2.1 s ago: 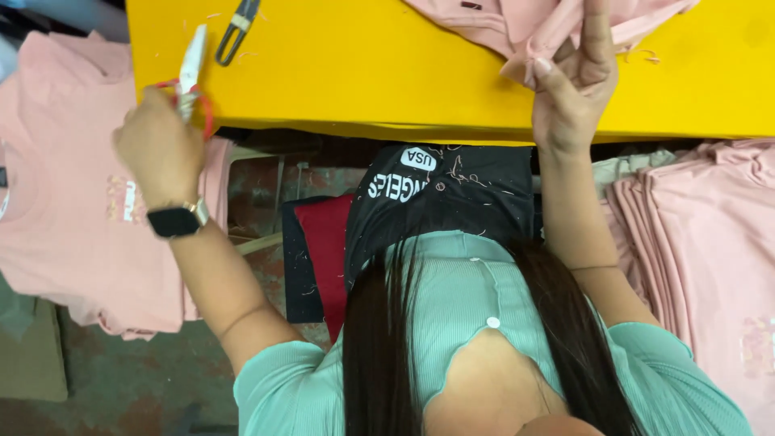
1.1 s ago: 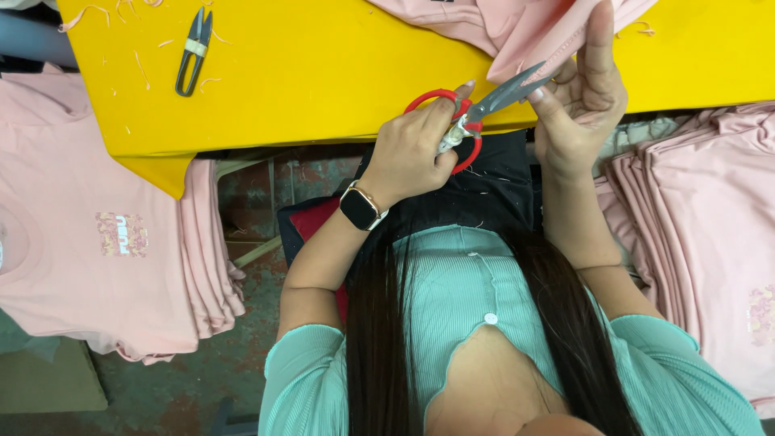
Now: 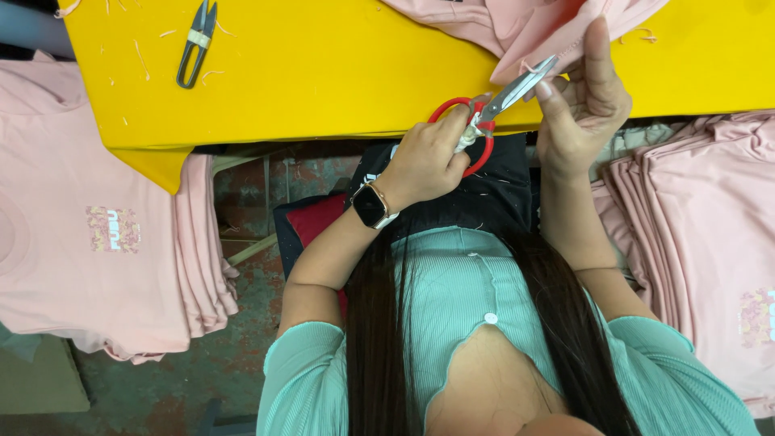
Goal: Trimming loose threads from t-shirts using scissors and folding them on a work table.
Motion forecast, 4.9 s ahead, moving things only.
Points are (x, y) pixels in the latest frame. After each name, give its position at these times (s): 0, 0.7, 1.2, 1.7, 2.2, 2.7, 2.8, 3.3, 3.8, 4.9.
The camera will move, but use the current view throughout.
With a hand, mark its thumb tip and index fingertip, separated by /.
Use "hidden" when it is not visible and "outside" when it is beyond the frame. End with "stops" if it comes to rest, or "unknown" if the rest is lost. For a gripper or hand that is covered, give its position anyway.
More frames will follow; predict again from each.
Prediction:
red-handled scissors: (487, 115) (484, 99) (460, 93) (437, 115) (461, 122) (471, 117) (471, 118) (476, 115) (482, 108) (482, 109)
pink t-shirt: (539, 27) (535, 27) (522, 28) (506, 32) (516, 30) (520, 32) (521, 32) (524, 31) (524, 26) (524, 21)
left hand: (458, 152)/(473, 114) (469, 139)/(477, 111) (492, 140)/(473, 114) (457, 152)/(450, 122) (434, 157)/(442, 124) (442, 154)/(451, 120) (443, 155)/(451, 121) (450, 154)/(460, 117) (454, 149)/(465, 110) (471, 142)/(465, 113)
right hand: (537, 82)/(601, 27) (523, 86)/(585, 21) (522, 86)/(562, 24) (492, 99)/(525, 28) (505, 97)/(560, 36) (518, 90)/(564, 42) (521, 89)/(564, 43) (527, 88)/(568, 42) (521, 86)/(567, 31) (515, 92)/(563, 29)

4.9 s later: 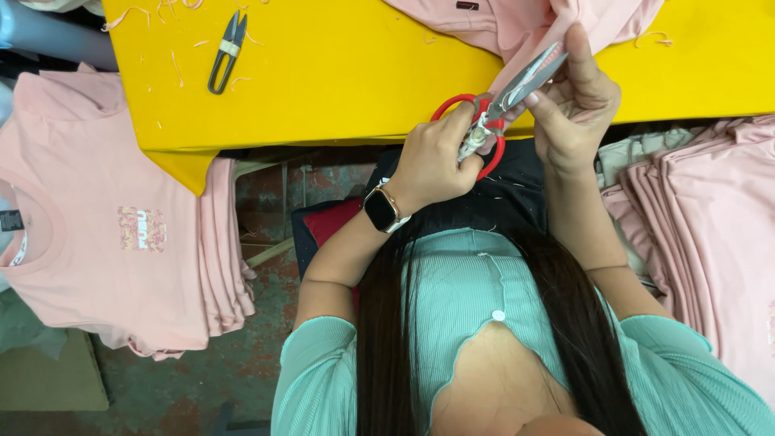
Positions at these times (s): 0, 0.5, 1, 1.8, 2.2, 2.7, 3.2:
left hand: (484, 144)/(477, 115) (474, 152)/(477, 116) (468, 157)/(474, 122) (491, 140)/(480, 110) (485, 139)/(478, 111) (491, 140)/(483, 112) (481, 146)/(479, 113)
right hand: (527, 95)/(573, 33) (530, 92)/(577, 37) (536, 90)/(578, 39) (536, 79)/(584, 22) stops

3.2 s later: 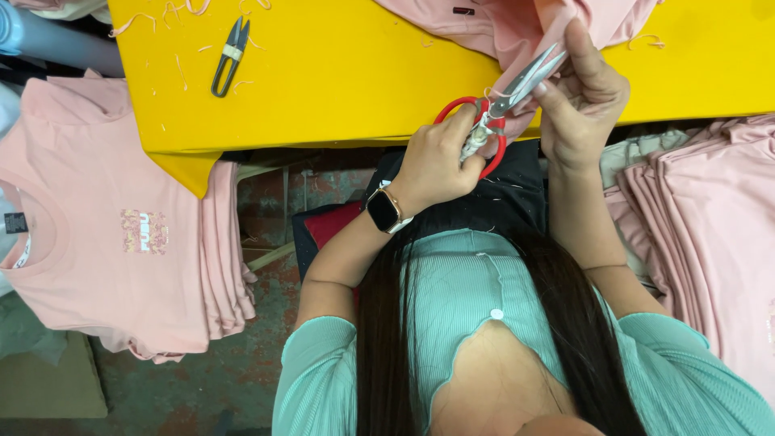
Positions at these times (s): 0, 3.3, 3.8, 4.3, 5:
red-handled scissors: (498, 109) (463, 41) (406, 91) (381, 110) (447, 118)
pink t-shirt: (528, 29) (516, 7) (504, 17) (473, 51) (477, 46)
left hand: (479, 149)/(477, 116) (473, 77)/(450, 30) (418, 134)/(416, 99) (401, 136)/(382, 116) (438, 153)/(437, 121)

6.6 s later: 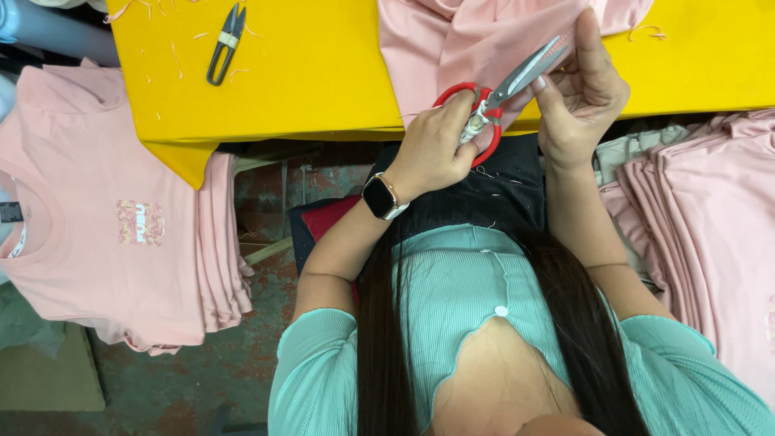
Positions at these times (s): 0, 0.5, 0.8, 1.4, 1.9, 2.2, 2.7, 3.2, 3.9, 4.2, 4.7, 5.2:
red-handled scissors: (492, 103) (496, 99) (493, 107) (494, 106) (501, 98) (498, 98) (501, 97) (500, 84) (498, 82) (501, 83) (495, 88) (504, 78)
pink t-shirt: (496, 36) (495, 34) (495, 33) (494, 33) (495, 29) (497, 26) (500, 24) (499, 18) (500, 12) stops
left hand: (484, 133)/(477, 102) (486, 133)/(484, 100) (476, 140)/(476, 115) (467, 147)/(483, 110) (474, 142)/(486, 97) (472, 141)/(484, 102) (475, 139)/(488, 101) (489, 122)/(490, 88) (480, 124)/(485, 90) (483, 125)/(482, 87) (478, 126)/(483, 89) (495, 115)/(491, 86)
right hand: (536, 73)/(587, 18) (538, 74)/(589, 12) (550, 71)/(589, 25) (552, 70)/(586, 28) (541, 72)/(593, 12) (552, 65)/(597, 12) (561, 59)/(600, 13) (543, 55)/outside (547, 47)/outside (540, 55)/outside (544, 45)/outside (540, 54)/outside

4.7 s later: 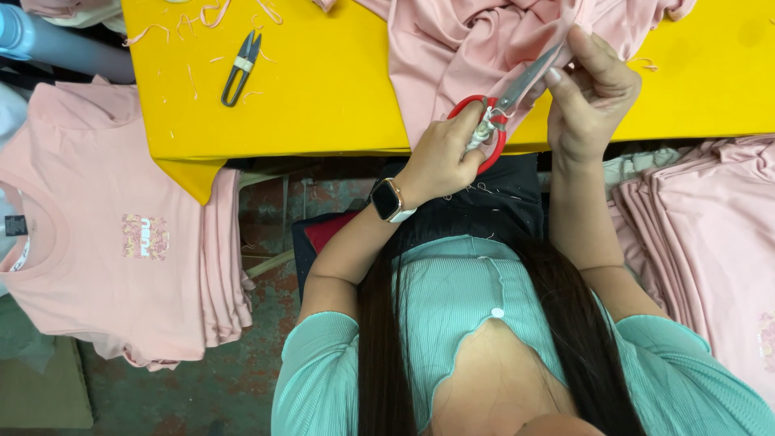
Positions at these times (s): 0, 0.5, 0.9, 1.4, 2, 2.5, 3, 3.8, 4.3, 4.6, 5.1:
red-handled scissors: (498, 111) (506, 103) (506, 108) (510, 102) (512, 106) (508, 108) (509, 109) (511, 110) (510, 109) (514, 100) (511, 92)
pink t-shirt: (503, 42) (504, 42) (503, 41) (502, 44) (506, 44) (507, 42) (506, 46) (507, 44) (511, 39) (510, 31) (519, 14)
left hand: (481, 147)/(486, 113) (498, 137)/(494, 110) (490, 144)/(490, 109) (497, 139)/(498, 110) (500, 138)/(498, 108) (500, 139)/(497, 111) (501, 141)/(497, 115) (489, 149)/(493, 115) (490, 147)/(493, 119) (507, 136)/(501, 100) (505, 131)/(502, 96)
right hand: (545, 74)/(579, 30) (540, 82)/(589, 19) (546, 76)/(593, 21) (543, 76)/(592, 18) (544, 79)/(594, 16) (553, 74)/(593, 26) (560, 73)/(592, 32) (547, 86)/(594, 30) (552, 77)/(596, 23) (544, 80)/(599, 15) (545, 66)/(597, 1)

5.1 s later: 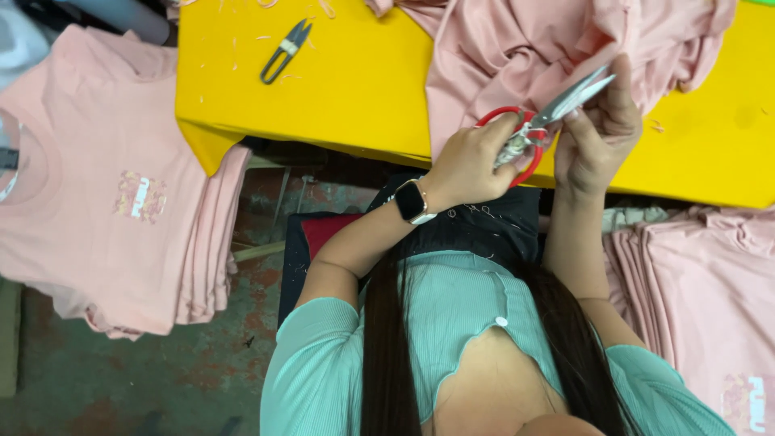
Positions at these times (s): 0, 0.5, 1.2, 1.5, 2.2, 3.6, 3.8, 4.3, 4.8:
red-handled scissors: (534, 125) (521, 108) (516, 132) (516, 135) (523, 133) (533, 131) (541, 126) (543, 124) (537, 127)
pink t-shirt: (551, 58) (457, 14) (554, 50) (556, 58) (549, 61) stops
left hand: (521, 160)/(525, 127) (509, 143)/(517, 112) (498, 163)/(503, 137) (499, 165)/(502, 134) (497, 166)/(509, 135) (510, 163)/(518, 132) (522, 161)/(527, 126) stops
right hand: (566, 109)/(622, 62) (585, 89)/(544, 79) (563, 111)/(623, 58) (566, 113)/(629, 59) (573, 110)/(630, 68) (580, 108)/(627, 72) (572, 114)/(633, 67) (557, 118)/(631, 66) (556, 120)/(623, 74)

